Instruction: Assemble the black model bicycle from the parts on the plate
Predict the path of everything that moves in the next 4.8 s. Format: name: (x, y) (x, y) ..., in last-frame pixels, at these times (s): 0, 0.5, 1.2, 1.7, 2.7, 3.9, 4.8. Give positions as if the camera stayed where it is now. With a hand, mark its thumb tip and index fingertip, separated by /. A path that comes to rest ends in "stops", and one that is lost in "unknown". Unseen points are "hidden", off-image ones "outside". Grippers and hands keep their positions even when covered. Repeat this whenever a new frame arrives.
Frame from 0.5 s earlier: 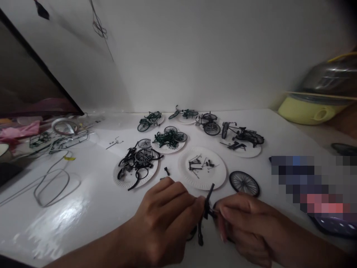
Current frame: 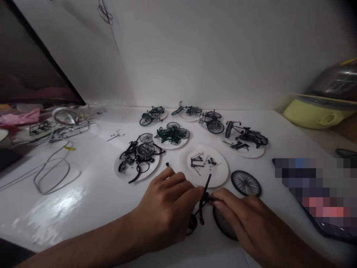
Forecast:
black model bicycle front fork with fender: (204, 198) (209, 200) (206, 201) (209, 204) (178, 156) (173, 161) (204, 199)
small black screwdriver: (214, 199) (218, 208) (223, 210) (226, 213) hidden hidden hidden
left hand: (190, 199)/(204, 194) (193, 203)/(207, 197) (194, 199)/(207, 194) (201, 204)/(209, 198) (180, 158)/(184, 143) (173, 163)/(184, 160) (203, 194)/(207, 189)
right hand: (218, 202)/(210, 206) (211, 197)/(222, 227) (204, 210)/(207, 219) (204, 209)/(210, 224) (236, 169)/(226, 165) (234, 172)/(229, 175) (221, 191)/(216, 195)

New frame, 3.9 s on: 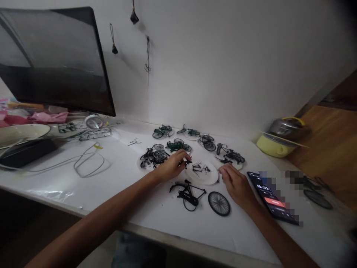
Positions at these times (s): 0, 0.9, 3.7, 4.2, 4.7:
black model bicycle front fork with fender: (185, 162) (204, 185) (221, 179) (217, 172) (220, 172)
left hand: (184, 163)/(192, 161) (204, 181)/(206, 178) unknown
right hand: (222, 171)/(219, 174) (214, 182)/(211, 182) (224, 169)/(221, 173) (217, 173)/(220, 171) (218, 174)/(219, 171)

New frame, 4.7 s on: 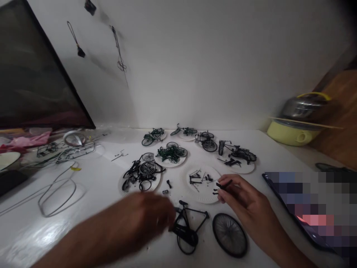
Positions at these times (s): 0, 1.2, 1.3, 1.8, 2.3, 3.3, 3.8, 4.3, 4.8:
black model bicycle front fork with fender: (224, 188) (214, 188) (203, 180) (201, 188) (200, 189) (207, 183) (203, 188) (202, 191) (205, 195)
tiny black pedal crank: (169, 183) hidden hidden (187, 192) (189, 196) (168, 182) (174, 183) (181, 184) (182, 186)
left hand: (166, 221)/(172, 220) (180, 182)/(185, 181) (181, 183)/(187, 181) (187, 192)/(191, 190) (189, 196)/(192, 193) (164, 189)/(167, 183) (171, 184)/(174, 183) (184, 188)/(185, 183) (187, 192)/(188, 183)
right hand: (220, 190)/(223, 185) (207, 191)/(205, 185) (202, 184)/(201, 179) (199, 190)/(197, 184) (198, 189)/(199, 183) (203, 182)/(207, 179) (201, 182)/(203, 171) (198, 193)/(195, 189) (195, 195)/(191, 193)

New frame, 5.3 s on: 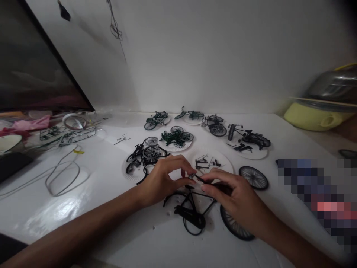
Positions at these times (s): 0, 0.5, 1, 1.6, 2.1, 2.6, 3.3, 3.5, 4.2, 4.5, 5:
black model bicycle front fork with fender: (215, 185) (215, 183) (231, 165) (219, 175) (221, 186) (226, 186) (242, 159) (239, 162) stops
tiny black pedal crank: (191, 176) (188, 173) (173, 169) (184, 166) (177, 165) (171, 164) stops
left hand: (197, 185)/(198, 175) (191, 176)/(194, 171) (177, 171)/(178, 172) (186, 170)/(190, 166) (178, 174)/(178, 173) (203, 228)/(198, 210) (178, 167)/(180, 165) (184, 170)/(186, 169) (168, 164)/(170, 163) (174, 167)/(174, 167) (169, 154)/(167, 155)
right hand: (201, 183)/(199, 182) (202, 182)/(200, 182) (227, 155)/(228, 147) (222, 159)/(218, 160) (217, 167)/(214, 169) (217, 164)/(216, 169) (236, 160)/(237, 146) (239, 161)/(238, 147) (221, 167)/(214, 163) (223, 164)/(217, 162) (207, 154)/(206, 155)

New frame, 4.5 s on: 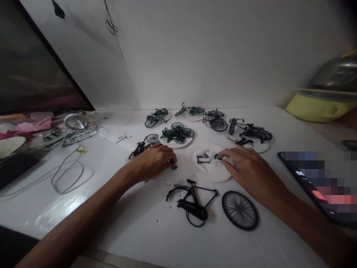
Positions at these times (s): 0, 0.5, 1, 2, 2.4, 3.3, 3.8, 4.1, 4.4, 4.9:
left hand: (175, 162)/(175, 163) (169, 150)/(168, 151) (168, 148)/(165, 152) (172, 151)/(169, 154) (207, 187)/(207, 182) (202, 182)/(209, 179) (200, 176)/(209, 174) (203, 179)/(206, 178) (205, 183)/(204, 181) (202, 182)/(202, 183)
right hand: (224, 159)/(217, 157) (207, 150)/(207, 150) (209, 150)/(207, 150) (216, 159)/(209, 157) (207, 176)/(206, 166) (202, 178)/(206, 172) (210, 172)/(210, 170) (207, 175)/(208, 173) (206, 177)/(208, 175) (206, 179)/(211, 177)

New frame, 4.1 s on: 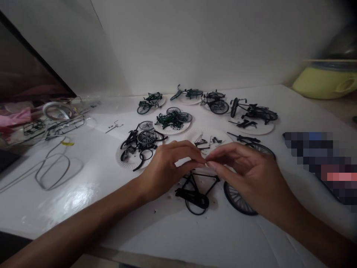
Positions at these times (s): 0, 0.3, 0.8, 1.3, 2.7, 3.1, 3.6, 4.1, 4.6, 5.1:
left hand: (205, 166)/(208, 165) (207, 170)/(207, 167) (204, 169)/(204, 170) (205, 167)/(200, 173) (176, 139)/(184, 137) (178, 140)/(184, 135) (180, 144)/(182, 137) (168, 133)/(169, 134) (180, 145)/(180, 144) (193, 163)/(186, 168)
right hand: (209, 161)/(210, 158) (209, 163)/(210, 160) (209, 165)/(215, 163) (206, 169)/(215, 165) (208, 216)/(205, 219) (215, 221)/(199, 217) (233, 161)/(230, 158) (243, 155)/(236, 158) (253, 157)/(240, 159) (252, 162)/(238, 162)

